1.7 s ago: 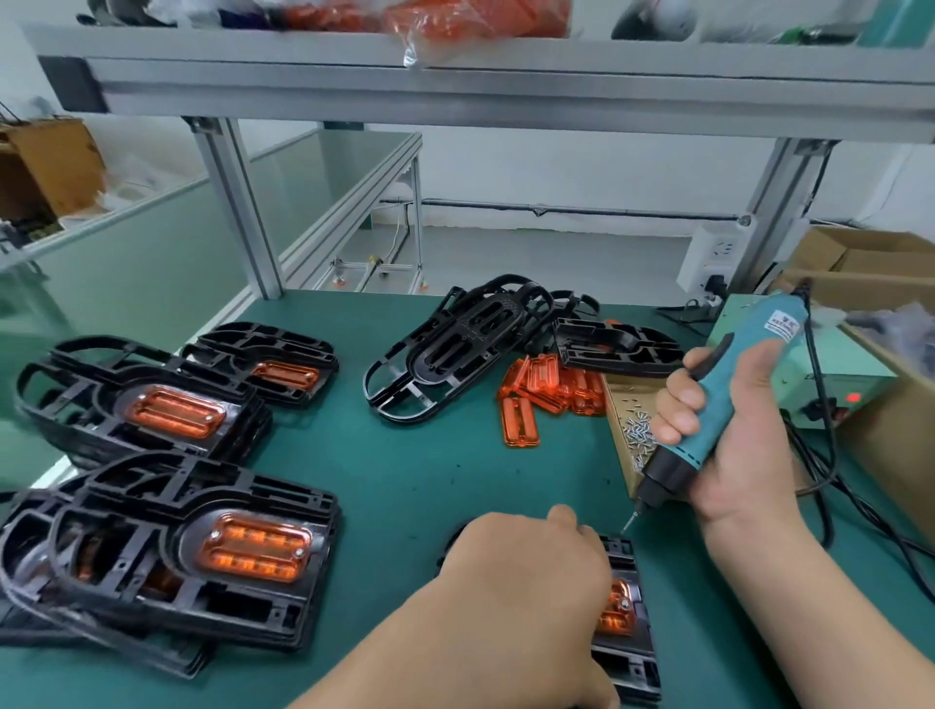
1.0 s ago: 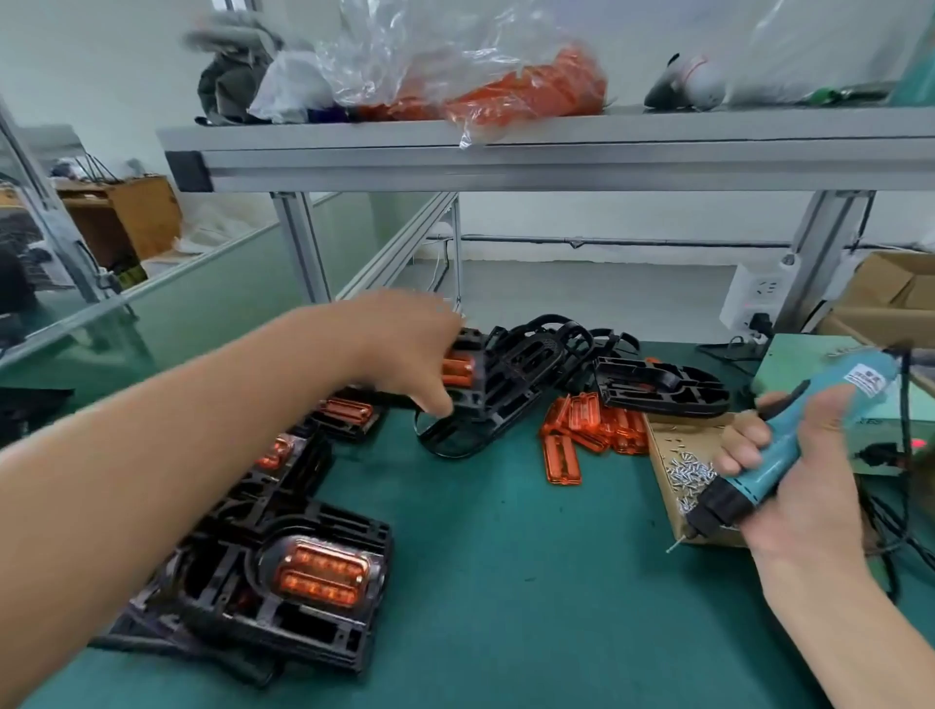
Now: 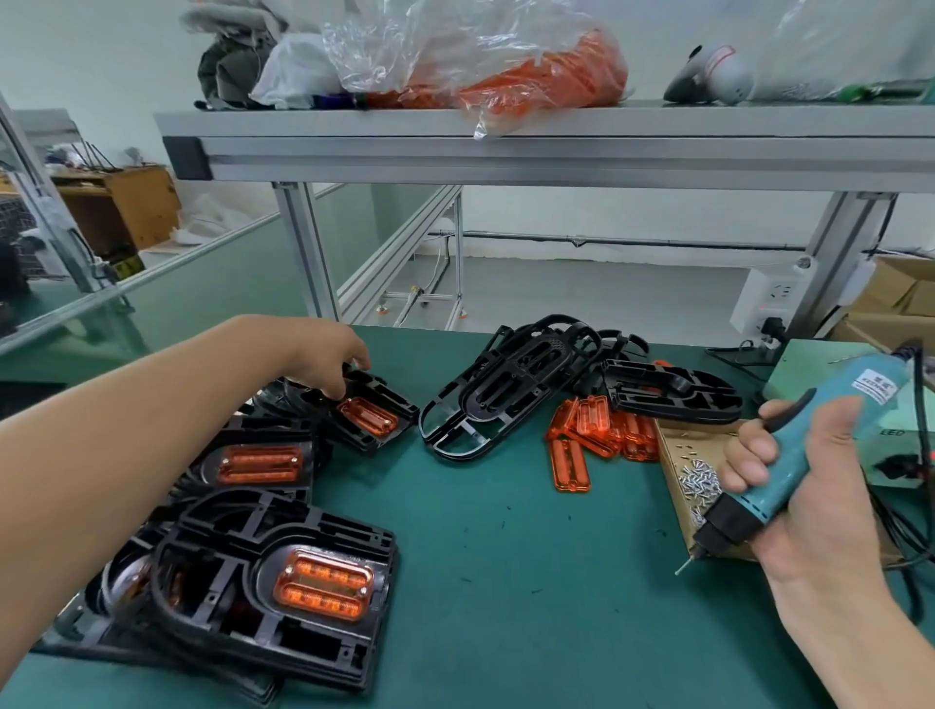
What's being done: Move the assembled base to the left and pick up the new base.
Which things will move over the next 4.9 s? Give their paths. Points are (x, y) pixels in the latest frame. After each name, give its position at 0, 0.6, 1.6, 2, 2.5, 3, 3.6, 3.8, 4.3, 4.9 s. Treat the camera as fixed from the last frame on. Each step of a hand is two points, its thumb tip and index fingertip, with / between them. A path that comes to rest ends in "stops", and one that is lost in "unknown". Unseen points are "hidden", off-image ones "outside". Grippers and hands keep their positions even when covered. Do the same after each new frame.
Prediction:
teal electric screwdriver: (796, 453) (795, 450) (812, 451) (836, 444) (846, 446) (840, 446) (834, 448) (832, 448) stops
black plastic base frame: (501, 392) (501, 392) (523, 381) (642, 585) outside outside stops
orange reflector: (570, 465) (570, 465) (570, 465) (570, 465) (570, 465) (573, 459) (578, 479) (635, 527) (673, 597) (695, 660)
left hand: (336, 388)/(366, 363) (349, 385)/(360, 355) (497, 438)/(454, 392) (618, 671)/(591, 497) outside/(665, 562) (599, 471)/(550, 486) (583, 496)/(560, 497) (665, 555)/(612, 546) (700, 604)/(655, 650) outside/(750, 637)
right hand: (860, 387)/(769, 409) (857, 389)/(768, 409) (865, 391)/(779, 408) (894, 385)/(807, 403) (900, 390)/(818, 409) (891, 391)/(811, 409) (881, 391)/(805, 410) (877, 392)/(803, 413) (866, 394)/(795, 415) (868, 393)/(794, 414)

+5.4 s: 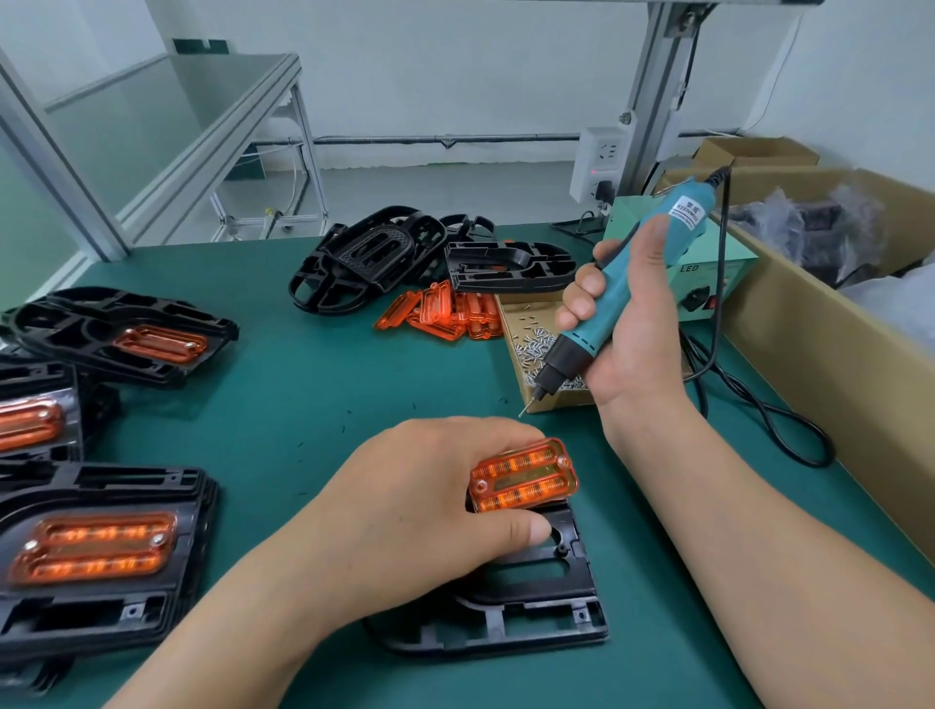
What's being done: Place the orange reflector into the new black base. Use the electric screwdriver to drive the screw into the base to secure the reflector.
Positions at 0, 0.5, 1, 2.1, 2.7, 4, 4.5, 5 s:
orange reflector: (523, 477) (513, 467) (513, 504) (546, 554) (525, 552) stops
left hand: (554, 528)/(560, 449) (519, 493)/(514, 439) (512, 483)/(547, 413) (570, 493)/(539, 488) (530, 528)/(507, 431) (429, 397)/(450, 385) (460, 407)/(473, 406) (463, 423)/(479, 423)

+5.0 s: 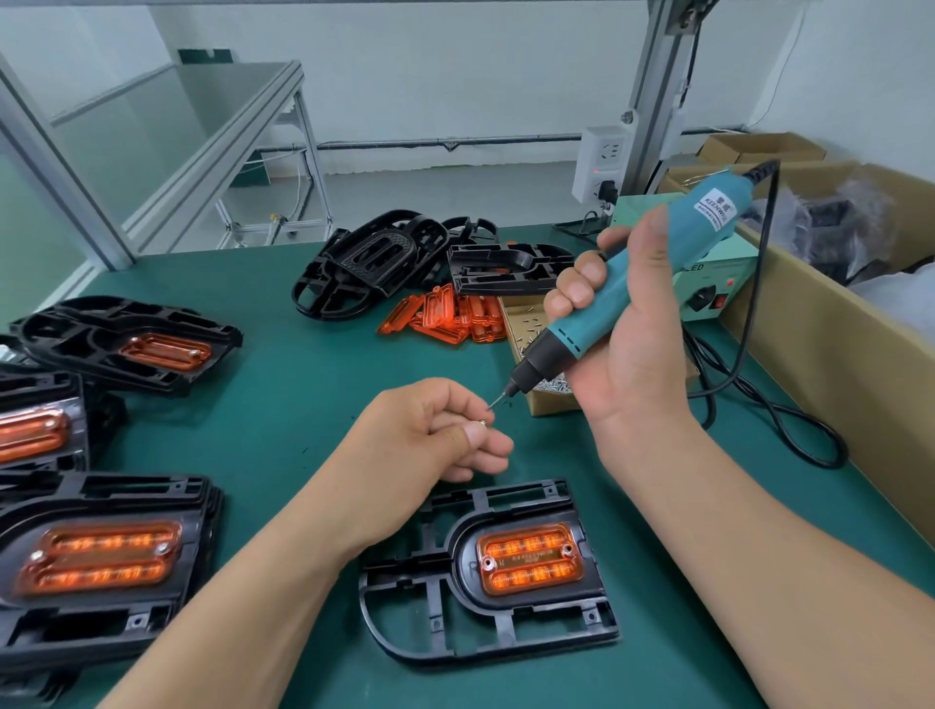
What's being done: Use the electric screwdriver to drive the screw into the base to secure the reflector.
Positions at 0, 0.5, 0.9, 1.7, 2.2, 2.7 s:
teal electric screwdriver: (628, 281) (619, 284) (604, 295) (560, 308) (532, 325) (526, 335)
small silver screw: (482, 420) (486, 420) (482, 423) (482, 552) (473, 567) (468, 570)
left hand: (467, 428)/(483, 428) (468, 427)/(481, 425) (469, 430)/(482, 416) (464, 531)/(484, 505) (470, 528)/(475, 512) (470, 530)/(459, 514)
right hand: (645, 220)/(601, 248) (630, 224)/(589, 251) (616, 228)/(576, 263) (538, 272)/(496, 313) (487, 332)/(458, 363) (470, 395)/(441, 409)

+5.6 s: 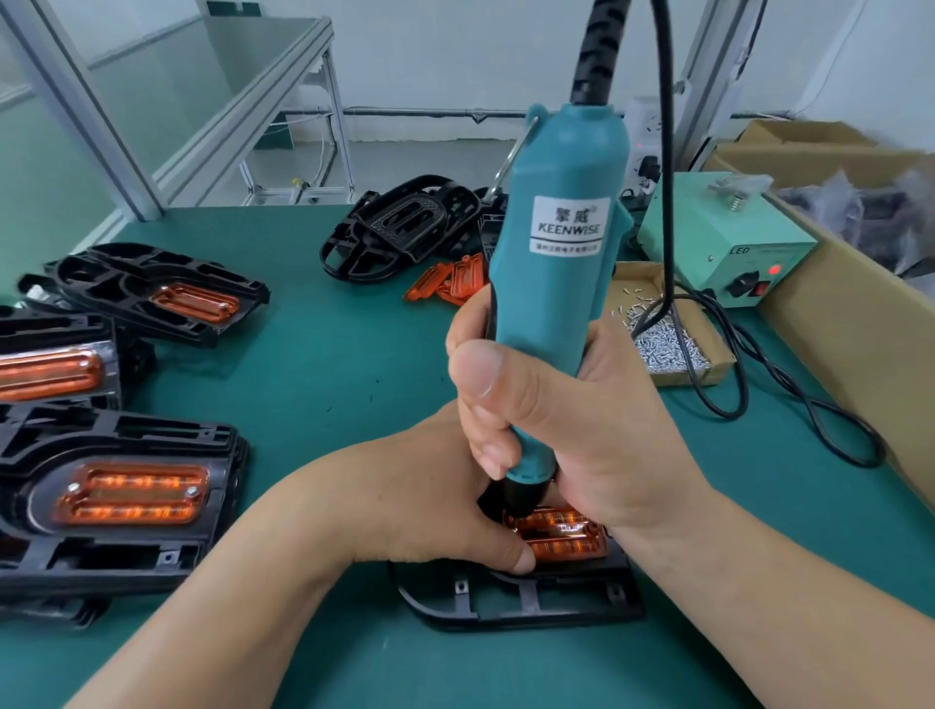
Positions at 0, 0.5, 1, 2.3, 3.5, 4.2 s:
teal electric screwdriver: hidden hidden (579, 297) (587, 302) (563, 308) (588, 301)
left hand: (542, 549)/(543, 442) (543, 548)/(542, 482) (536, 549)/(559, 489) (510, 530)/(526, 504) (505, 531)/(521, 510) (508, 530)/(519, 509)

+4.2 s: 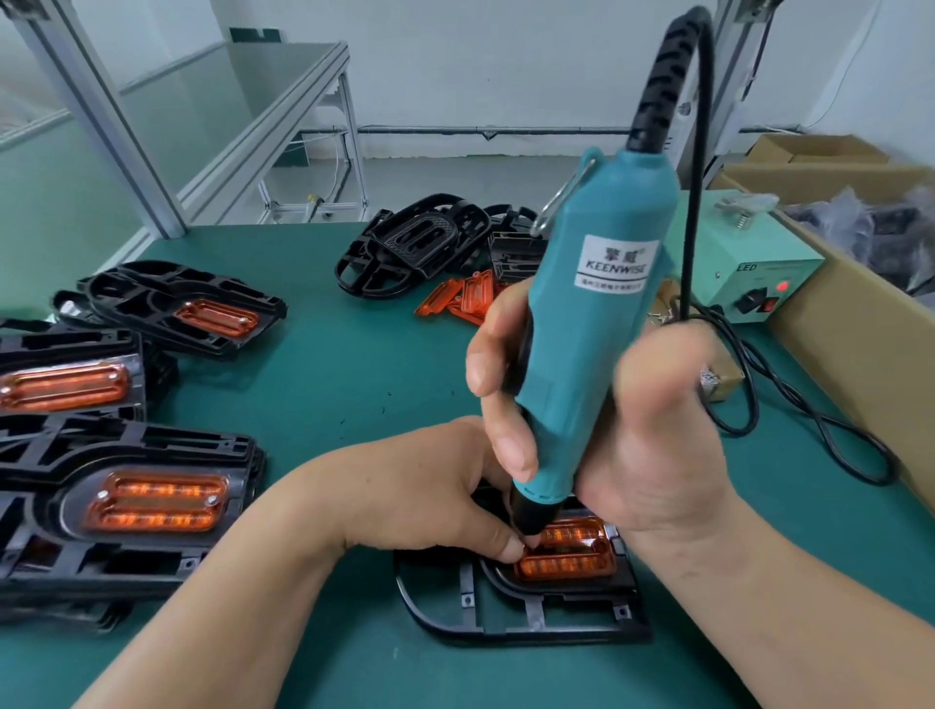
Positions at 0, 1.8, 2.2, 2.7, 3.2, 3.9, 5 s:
teal electric screwdriver: (592, 325) (630, 330) (637, 310) (679, 292) (697, 265) (617, 411) (671, 397)
black plastic base frame: (520, 567) (520, 567) (520, 567) (520, 567) (520, 567) (520, 567) (504, 557)
orange reflector: (564, 548) (564, 548) (564, 548) (564, 548) (564, 548) (564, 548) (546, 543)
left hand: (516, 543)/(528, 522) (511, 520)/(538, 517) (515, 531)/(529, 516) (519, 550)/(529, 540) (522, 550)/(533, 545) (508, 522)/(511, 513) (464, 495)/(467, 492)
right hand: (627, 322)/(473, 328) (533, 409)/(505, 381) (545, 348)/(521, 337) (617, 295)/(583, 290) (666, 207)/(646, 232) (561, 458)/(577, 411) (616, 431)/(617, 401)

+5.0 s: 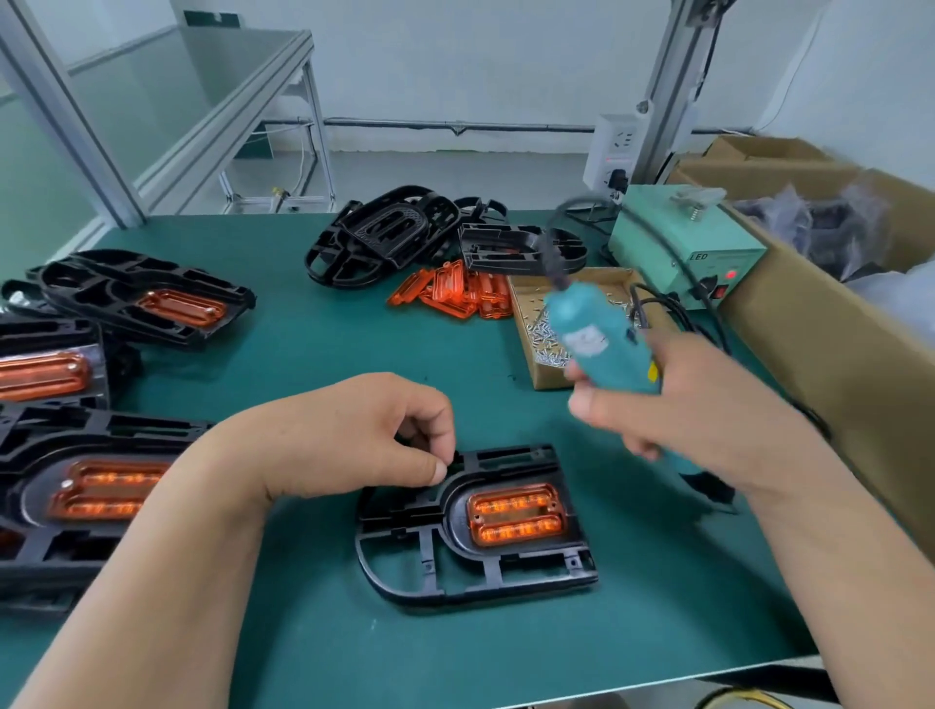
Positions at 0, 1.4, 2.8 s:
teal electric screwdriver: (628, 373) (668, 296) (687, 287)
black plastic base frame: (476, 528) (468, 510) (468, 509)
orange reflector: (516, 515) (507, 494) (507, 494)
left hand: (438, 473)/(440, 469) (500, 428)/(503, 429) (499, 430)/(500, 435)
right hand: (579, 405)/(580, 379) (728, 222)/(614, 241) (731, 225)/(645, 236)

